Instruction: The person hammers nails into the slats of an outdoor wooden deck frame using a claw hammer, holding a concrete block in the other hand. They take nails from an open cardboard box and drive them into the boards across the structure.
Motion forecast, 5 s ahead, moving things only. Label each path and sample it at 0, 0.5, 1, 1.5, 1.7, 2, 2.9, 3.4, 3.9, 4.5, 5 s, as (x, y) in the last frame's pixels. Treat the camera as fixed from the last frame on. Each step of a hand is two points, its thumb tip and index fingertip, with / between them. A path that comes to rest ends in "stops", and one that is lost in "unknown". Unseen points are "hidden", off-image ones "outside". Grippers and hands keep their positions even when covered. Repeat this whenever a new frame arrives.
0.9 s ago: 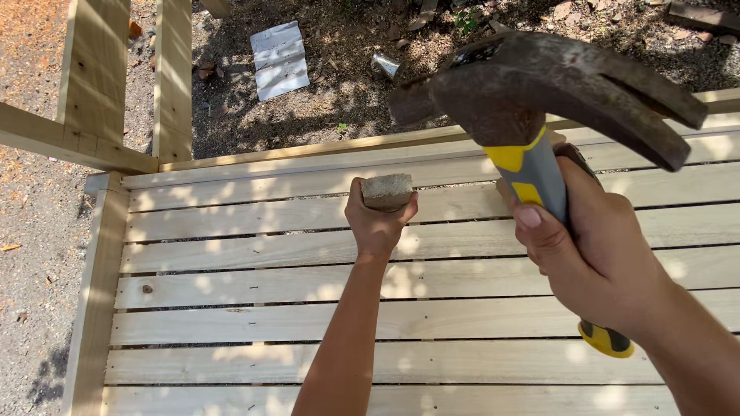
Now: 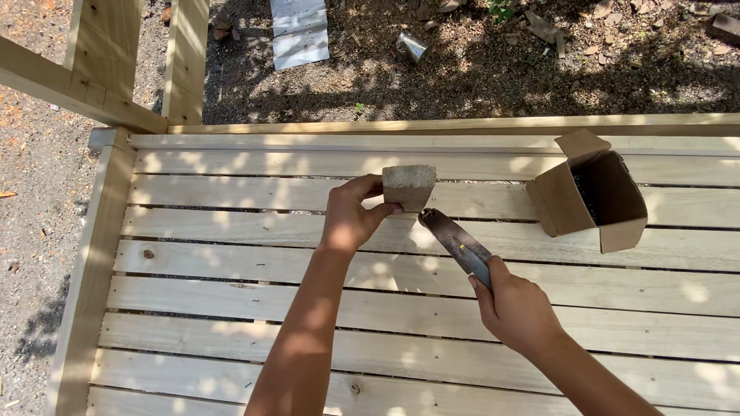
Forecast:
claw hammer with yellow and gray handle: (474, 263) (476, 254) (481, 254) (494, 251) (516, 237) (505, 237) (509, 260) (510, 225) (450, 268) (298, 339) (190, 349)
tapered wooden wedge block: (408, 188) (405, 176) (231, 242) (342, 223) (377, 225) (322, 185) (405, 237) (273, 223) (197, 233) (167, 251) (188, 255)
left hand: (398, 212)/(389, 183) (442, 170)/(375, 150) (200, 226)/(171, 230) (360, 205)/(304, 198) (412, 218)/(354, 201) (339, 169)/(271, 162) (461, 225)/(444, 174) (298, 219)/(260, 194) (223, 232)/(185, 219) (198, 247)/(163, 237) (221, 256)/(186, 240)
right hand: (474, 279)/(485, 270) (478, 272)/(489, 272) (478, 271)/(490, 272) (490, 264)/(500, 274) (510, 253)/(518, 264) (502, 253)/(515, 259) (511, 278)/(520, 264) (509, 242)/(519, 231) (463, 288)/(475, 284) (297, 364)/(310, 352) (202, 361)/(209, 335)

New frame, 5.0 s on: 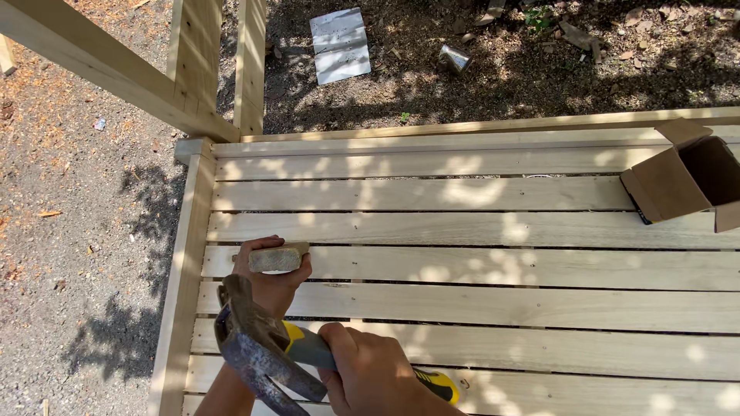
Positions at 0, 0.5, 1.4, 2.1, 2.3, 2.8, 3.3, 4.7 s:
claw hammer with yellow and gray handle: (306, 347) (316, 310) (439, 227) (422, 222) (389, 223) (398, 233) (407, 268) (407, 266)
tapered wooden wedge block: (279, 258) (284, 250) (319, 237) (315, 232) (314, 230) (307, 237) (279, 257) (257, 280)
left hand: (308, 258)/(277, 242) (311, 249)/(282, 238) (338, 248)/(305, 229) (336, 243)/(303, 226) (333, 239)/(298, 221) (331, 245)/(291, 225) (315, 259)/(279, 239) (311, 283)/(282, 270)
right hand: (319, 358)/(324, 332) (332, 337)/(341, 322) (426, 254)/(433, 251) (407, 238)/(419, 237) (383, 234)/(398, 239) (400, 250)/(415, 253) (408, 282)/(420, 285) (407, 280)/(419, 286)

